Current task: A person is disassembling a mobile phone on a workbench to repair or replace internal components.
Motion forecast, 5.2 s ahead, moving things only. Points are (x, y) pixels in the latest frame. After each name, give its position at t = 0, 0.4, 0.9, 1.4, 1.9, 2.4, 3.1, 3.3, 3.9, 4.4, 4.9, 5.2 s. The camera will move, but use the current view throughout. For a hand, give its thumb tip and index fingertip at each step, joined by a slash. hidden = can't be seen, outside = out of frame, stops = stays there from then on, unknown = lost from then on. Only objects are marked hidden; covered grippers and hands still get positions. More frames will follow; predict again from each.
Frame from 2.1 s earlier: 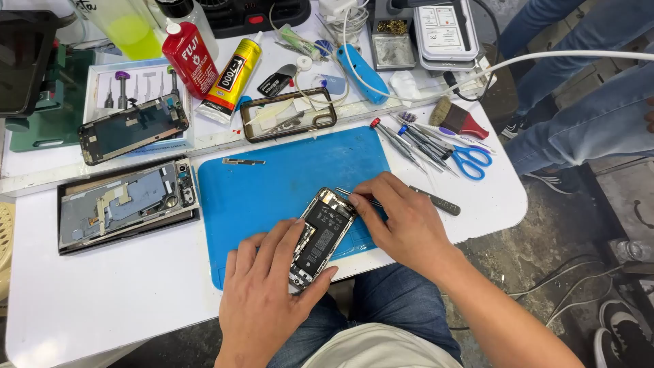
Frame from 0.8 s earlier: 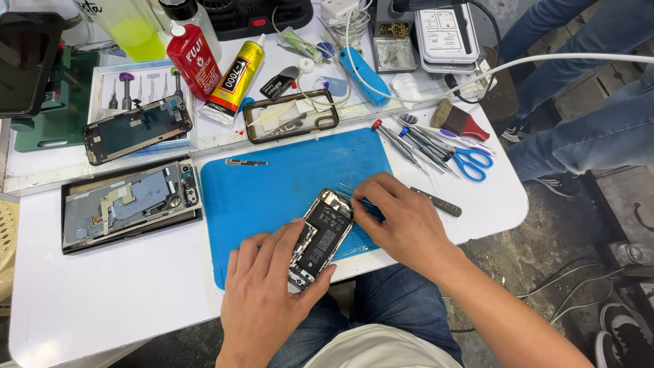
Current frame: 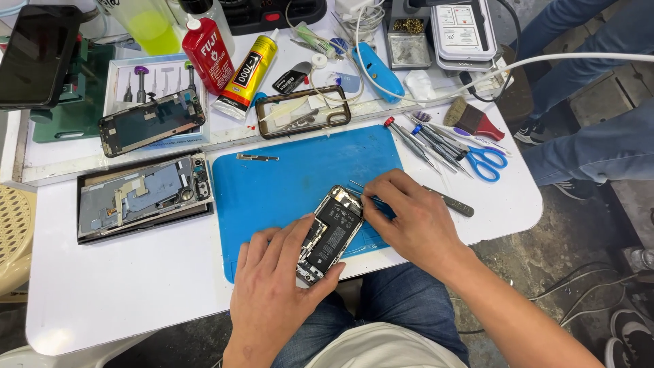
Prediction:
metal tweezers: (374, 197) (376, 198) (378, 198) (379, 199) (375, 197) (370, 194) (383, 192) (407, 239) (383, 356) (375, 343) (369, 354) (368, 355)
left hand: (342, 264)/(310, 220) (343, 264)/(310, 221) (343, 265)/(310, 221) (342, 265)/(310, 221) (342, 264)/(310, 220) (343, 263)/(311, 220) (344, 262)/(310, 221) (337, 272)/(316, 244) (329, 359)/outside (283, 359)/(280, 337) (328, 347)/(331, 336) (332, 343)/(332, 337)
right hand: (366, 198)/(366, 196) (365, 197)/(366, 195) (363, 200)/(374, 197) (368, 200)/(375, 201) (364, 204)/(373, 209) (362, 205)/(378, 211) (367, 193)/(377, 197) (376, 237)/(383, 243) (370, 358)/(379, 355) (357, 356)/(363, 340) (346, 364)/(342, 341) (348, 365)/(340, 347)

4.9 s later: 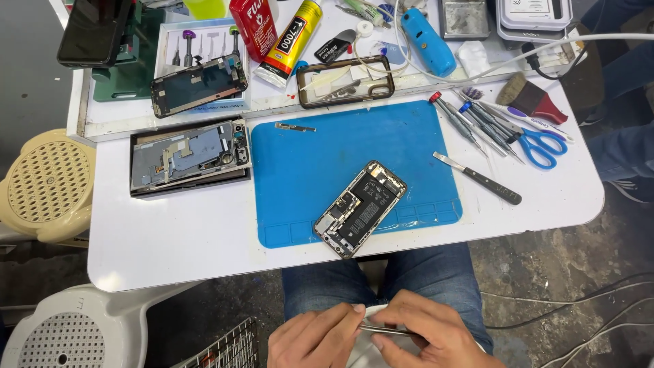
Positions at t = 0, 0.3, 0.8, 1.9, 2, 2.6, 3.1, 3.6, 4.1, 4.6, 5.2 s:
opened phone body with exposed black battery: (360, 210) (360, 210) (360, 210) (357, 212) (357, 211) (356, 187) (363, 202) stops
metal tweezers: (399, 331) (397, 331) (401, 318) (411, 187) (399, 183) (414, 174) (422, 200) stops
left hand: (358, 319)/(362, 309) (362, 316)/(363, 309) (321, 312)/(327, 307) (362, 253)/(326, 194) (356, 248)/(322, 189) (328, 216)/(299, 163) (340, 215)/(327, 168) (341, 217)/(327, 169) (341, 218)/(327, 171) (341, 219)/(325, 171) (332, 215)/(326, 171)
right hand: (374, 337)/(371, 315) (377, 339)/(369, 321) (387, 320)/(383, 300) (388, 197)/(373, 177) (374, 194)/(354, 169) (389, 183)/(384, 187) (399, 210)/(387, 193) stops

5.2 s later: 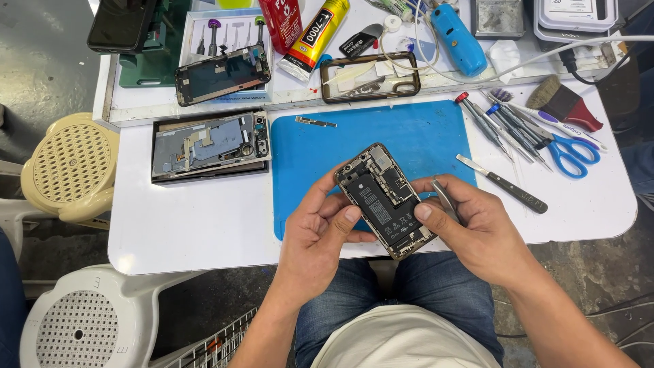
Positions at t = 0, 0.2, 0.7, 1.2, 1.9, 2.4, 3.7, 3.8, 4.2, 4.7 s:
opened phone body with exposed black battery: (385, 200) (387, 199) (386, 199) (388, 199) (389, 201) (391, 202) (372, 181) stops
metal tweezers: (447, 202) (449, 201) (448, 202) (452, 200) (452, 193) (455, 191) (443, 208) (422, 220) (415, 231) (412, 234)
left hand: (356, 209)/(350, 164) (352, 209)/(350, 164) (353, 207)/(349, 162) (353, 206)/(346, 162) (363, 210)/(350, 165) (366, 210)/(352, 165) (354, 188)/(340, 140) (355, 181)/(340, 136) stops
right hand: (420, 209)/(408, 191) (427, 208)/(410, 187) (425, 211)/(410, 190) (433, 210)/(408, 186) (438, 206)/(411, 184) (443, 205)/(414, 183) (438, 210)/(417, 201) (413, 225)/(404, 213) (395, 228)/(389, 221) (392, 231)/(385, 225)

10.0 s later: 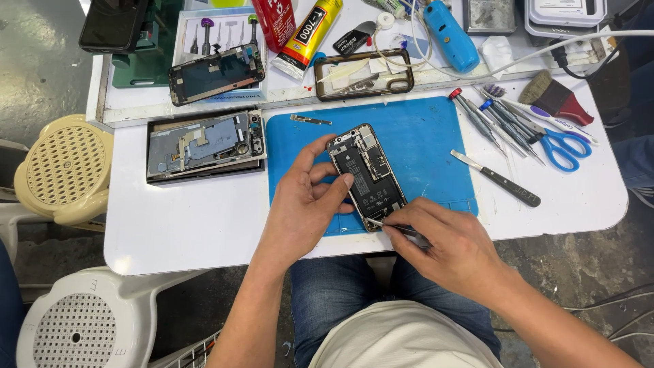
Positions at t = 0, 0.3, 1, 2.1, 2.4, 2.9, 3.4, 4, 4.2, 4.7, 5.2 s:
opened phone body with exposed black battery: (367, 177) (368, 177) (365, 180) (379, 187) (379, 187) (379, 187) (379, 187) (386, 186) stops
metal tweezers: (408, 232) (408, 232) (425, 214) (454, 228) (439, 252) (433, 294) (457, 287) (483, 194) (479, 193) stops
left hand: (350, 177)/(336, 135) (349, 177)/(336, 135) (347, 179)/(332, 146) (415, 235)/(402, 206) (419, 245)/(411, 241) (281, 301)/(276, 310) unknown
right hand: (389, 230)/(387, 223) (390, 231)/(388, 224) (415, 215)/(413, 212) (457, 225)/(449, 221) (438, 254)/(432, 246) (418, 294)/(410, 283) (445, 282)/(432, 277) (471, 192)/(454, 184) (468, 190)/(454, 181) (466, 189)/(451, 178) (466, 187)/(451, 176)

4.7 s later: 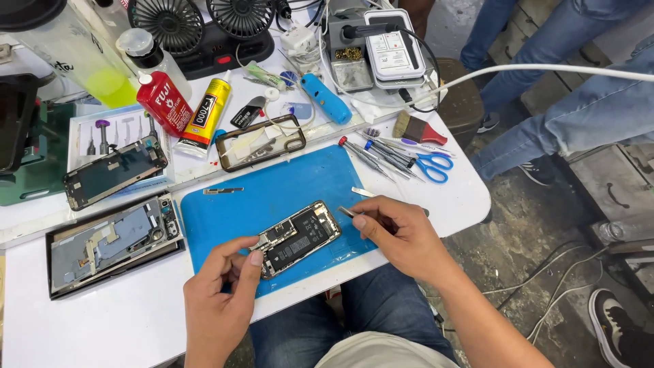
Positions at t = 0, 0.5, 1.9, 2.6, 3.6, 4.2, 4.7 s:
opened phone body with exposed black battery: (294, 239) (293, 240) (294, 235) (294, 232) (297, 229) (298, 228) (304, 222)
metal tweezers: (370, 222) (368, 220) hidden (397, 177) stops
left hand: (258, 258)/(258, 240) (259, 259)/(259, 241) (256, 259)/(258, 242) (253, 254)/(256, 239) (247, 254)/(246, 280) (312, 260)/(294, 219) (318, 248)/(309, 209)
right hand: (358, 220)/(349, 213) (358, 219)/(348, 211) (381, 177)/(389, 173) (366, 221)/(358, 222) (365, 232)/(352, 232) (458, 292)/(474, 320) unknown

